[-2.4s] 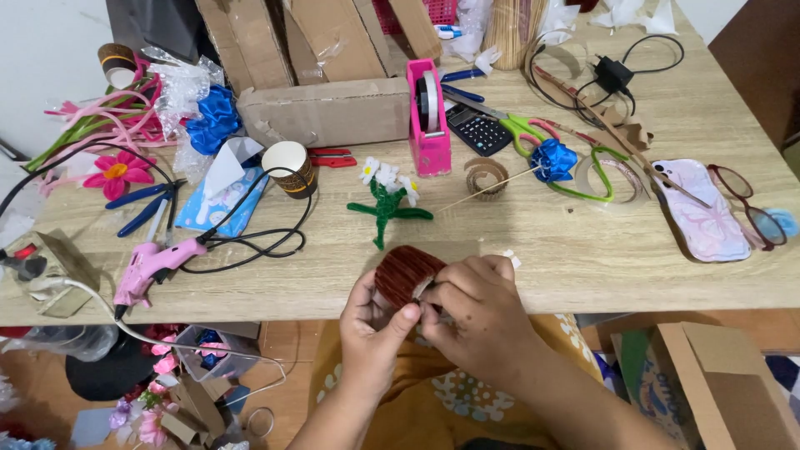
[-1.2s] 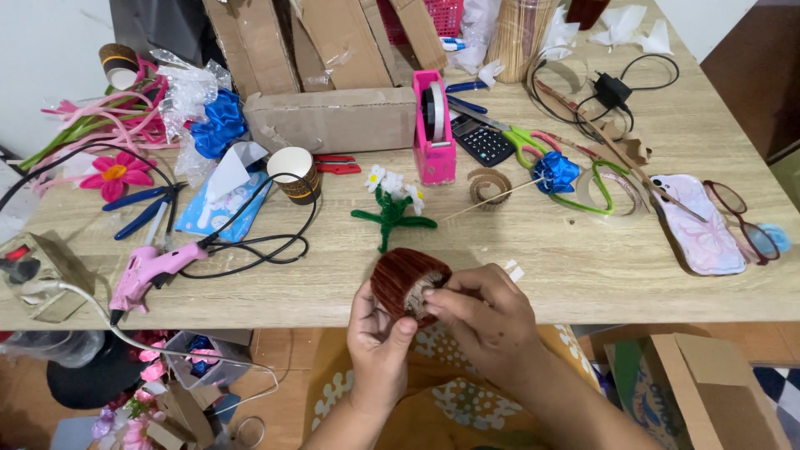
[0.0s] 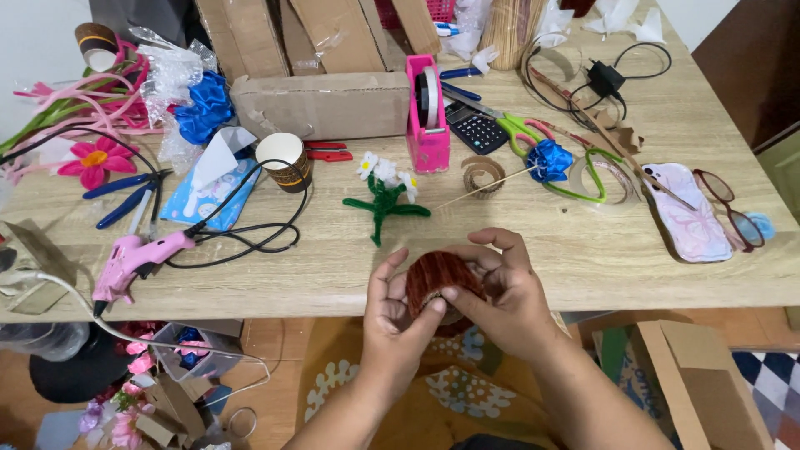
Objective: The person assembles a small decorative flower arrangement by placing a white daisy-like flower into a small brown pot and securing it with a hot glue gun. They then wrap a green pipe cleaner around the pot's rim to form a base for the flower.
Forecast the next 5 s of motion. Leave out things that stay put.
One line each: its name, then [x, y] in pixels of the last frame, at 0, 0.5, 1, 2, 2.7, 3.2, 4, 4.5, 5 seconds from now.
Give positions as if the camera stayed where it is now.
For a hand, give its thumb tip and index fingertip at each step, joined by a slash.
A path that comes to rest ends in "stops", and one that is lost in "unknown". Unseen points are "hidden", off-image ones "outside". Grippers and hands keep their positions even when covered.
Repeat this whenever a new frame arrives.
small brown pot: [442, 289] [438, 285] [443, 267] [442, 242] [457, 240] [462, 246] [460, 239] stops
left hand: [441, 301]/[406, 252] [435, 290]/[396, 244] [438, 263]/[409, 243] [441, 250]/[433, 234] [452, 271]/[448, 235] [490, 276]/[439, 216] [471, 268]/[452, 258] [468, 267]/[452, 257] [468, 275]/[450, 259]
right hand: [449, 290]/[472, 243] [450, 299]/[465, 219] [460, 259]/[464, 229] [476, 256]/[474, 201] [483, 284]/[473, 214] [461, 315]/[457, 231] [466, 297]/[473, 249] [464, 305]/[466, 234] [482, 310]/[468, 231]

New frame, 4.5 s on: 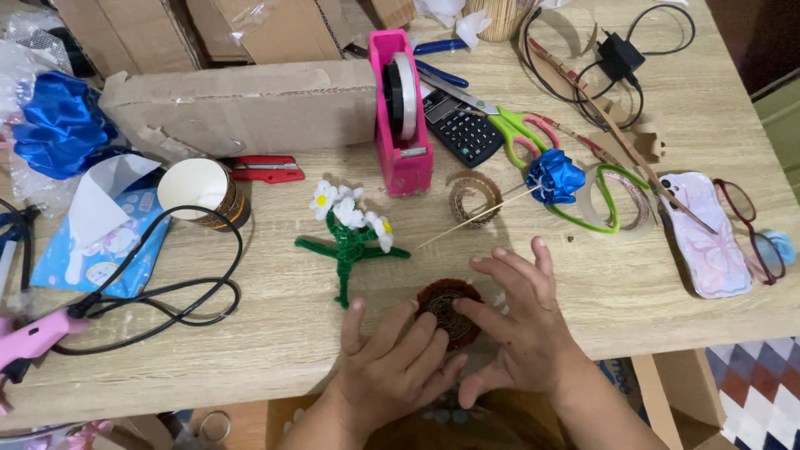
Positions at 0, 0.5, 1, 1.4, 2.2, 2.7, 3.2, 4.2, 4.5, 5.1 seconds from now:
small brown pot: [449, 312] [449, 320] [452, 326] [453, 316] [449, 322] [450, 323] [466, 330] [464, 337] [453, 333] [446, 322]
white pipe-cleaner daisy bunch: [351, 235] [351, 235] [351, 235] [351, 235] [494, 262] [534, 273] [558, 385] [532, 355] [503, 327] [465, 284]
left hand: [462, 356]/[440, 338] [463, 373]/[439, 344] [449, 364]/[439, 356] [370, 297]/[340, 298] [452, 337]/[443, 338] [484, 376]/[429, 289] [455, 348]/[448, 312] [456, 359]/[454, 328] [460, 359]/[446, 317] [470, 355]/[453, 319]
right hand: [459, 412]/[457, 305] [484, 428]/[461, 303] [461, 434]/[452, 324] [512, 419]/[484, 312] [477, 335]/[545, 211] [508, 312]/[559, 277] [543, 356]/[526, 361] [560, 366]/[536, 333] [495, 350]/[514, 332] [469, 318]/[484, 296]

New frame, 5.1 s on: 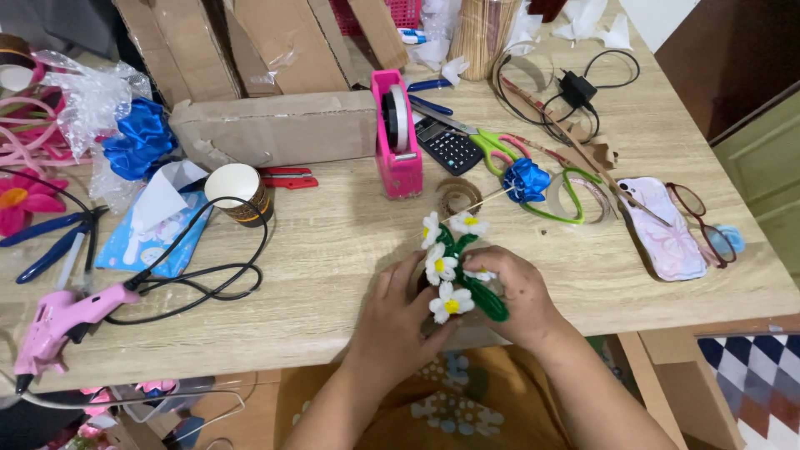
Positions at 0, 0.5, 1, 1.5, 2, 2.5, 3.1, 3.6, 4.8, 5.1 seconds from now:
small brown pot: [438, 290] [441, 299] [447, 300] [422, 321] stops
white pipe-cleaner daisy bunch: [455, 266] [458, 278] [462, 269] [460, 282] [458, 294] [446, 303] [441, 308] stops
left hand: [458, 315]/[443, 285] [453, 324]/[437, 279] [448, 311]/[388, 235] [413, 290]/[425, 264] [439, 290]/[447, 284] [420, 287]/[419, 282] [419, 296]/[420, 284] [414, 297]/[414, 282] [383, 309]/[389, 298] [385, 308]/[403, 297]
right hand: [459, 293]/[469, 267] [452, 313]/[462, 272] [461, 310]/[491, 218] [465, 296]/[460, 252] [466, 268]/[462, 240] [509, 258]/[507, 229] [512, 272]/[512, 246] [515, 279]/[517, 252] [526, 256]/[522, 222] [567, 229]/[570, 207]

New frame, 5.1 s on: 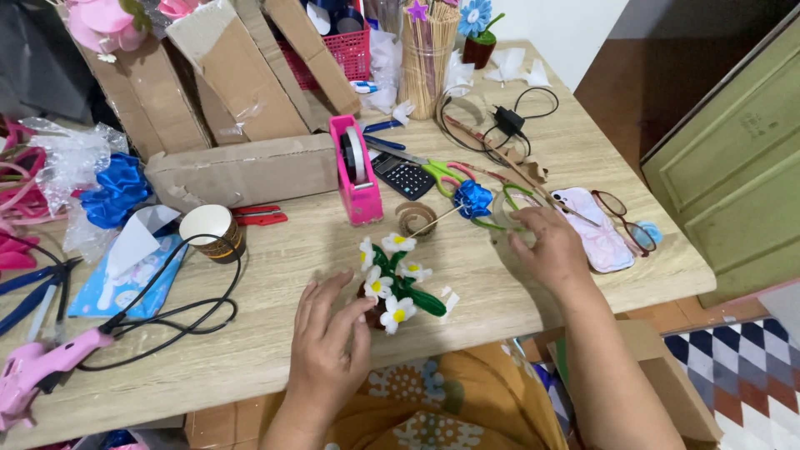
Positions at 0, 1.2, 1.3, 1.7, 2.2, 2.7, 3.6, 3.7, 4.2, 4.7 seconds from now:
white pipe-cleaner daisy bunch: [395, 281] [395, 281] [395, 281] [395, 281] [395, 281] [395, 281] [395, 281] [395, 281] [395, 281] [414, 286]
light green pipe cleaner: [511, 206] [511, 206] [511, 206] [511, 206] [511, 206] [511, 206] [511, 206] [516, 220] [520, 251] [493, 303]
left hand: [356, 315]/[371, 302] [288, 350]/[297, 358] [366, 444]/outside [298, 439]/[309, 447] [260, 396]/[282, 397] [228, 373]/[293, 329] [323, 361]/[328, 303] [351, 347]/[339, 298] [349, 352]/[347, 335] [429, 334]/[426, 285]
right hand: [514, 235]/[514, 216] [469, 387]/[474, 402] [388, 286]/[392, 314] [404, 285]/[394, 316] [418, 287]/[411, 314] [436, 295]/[374, 318] [503, 233]/[506, 219] [513, 227]/[519, 210] [544, 231]/[534, 223] [519, 273]/[492, 257]

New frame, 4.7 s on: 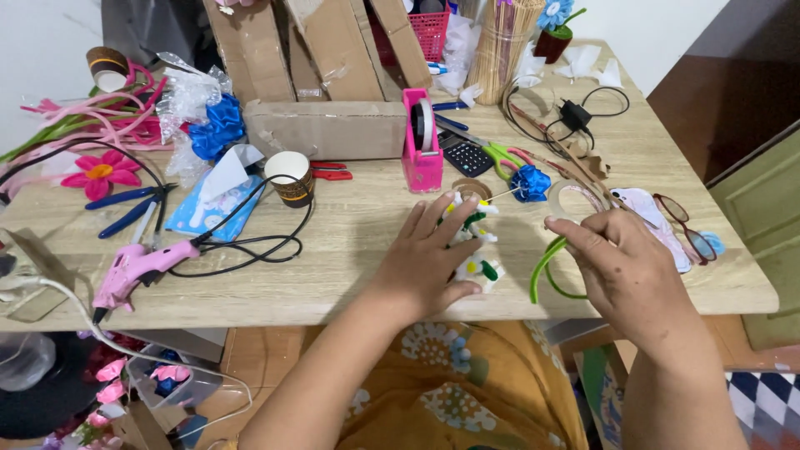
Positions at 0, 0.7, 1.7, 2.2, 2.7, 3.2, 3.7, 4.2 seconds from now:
small brown pot: [435, 265] [433, 276] [426, 259] [422, 251] [424, 253] [425, 253] [436, 257] [436, 254]
white pipe-cleaner daisy bunch: [472, 241] [447, 253] [451, 256] [451, 256] [451, 256] [451, 256] [462, 252] [457, 237]
light green pipe cleaner: [548, 267] [476, 208] [401, 199] [395, 199] [388, 198] [395, 207] [405, 214] [470, 281]
left hand: [477, 291]/[482, 245] [441, 298]/[442, 281] [442, 320]/[429, 292] [405, 266]/[419, 261] [416, 265]/[422, 262] [415, 267]/[422, 265] [412, 275]/[429, 260] [422, 261]/[436, 251]
right hand: [577, 243]/[555, 221] [467, 206]/[466, 207] [458, 230]/[451, 229] [456, 237]/[449, 230] [464, 248]/[455, 242] [476, 264]/[467, 259] [484, 269]/[476, 239] [470, 295]/[476, 277]

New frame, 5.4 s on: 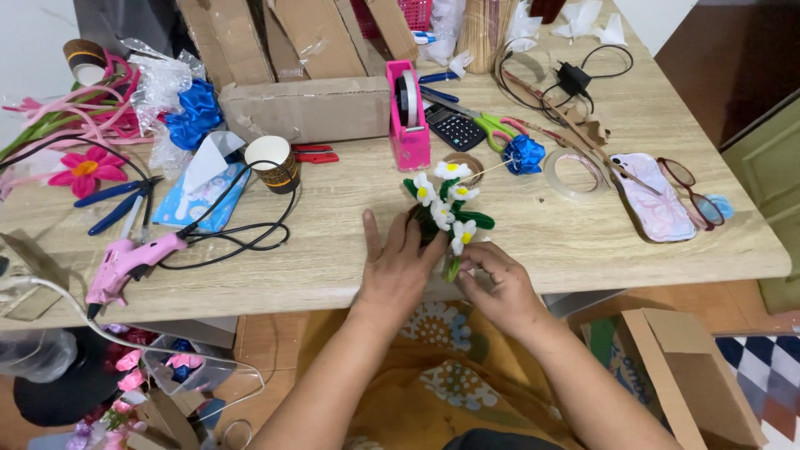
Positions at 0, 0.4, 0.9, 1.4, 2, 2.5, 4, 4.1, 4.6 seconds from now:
small brown pot: [426, 230] [433, 233] [429, 231] [428, 227] [434, 229] [434, 229] [442, 226] stops
white pipe-cleaner daisy bunch: [446, 204] [430, 188] [427, 185] [431, 181] [431, 181] [431, 181] [449, 180] [441, 180] [467, 172]
light green pipe cleaner: [452, 265] [453, 255] [447, 254] [418, 231] [419, 221] [414, 225] [414, 234] [423, 240] [429, 229]
left hand: [424, 241]/[441, 230] [416, 241]/[433, 218] [423, 243]/[422, 214] [430, 245]/[422, 214] [397, 226]/[409, 221] [385, 213]/[393, 207] [411, 237]/[428, 227] [414, 242]/[432, 236] [418, 238]/[434, 239]
right hand: [459, 271]/[456, 257] [456, 264]/[454, 256] [460, 237]/[453, 230] [446, 220]/[442, 210] [444, 233]/[446, 226] [457, 245]/[447, 242] [450, 234]/[489, 170] [442, 229]/[464, 172] [474, 200]/[490, 198]

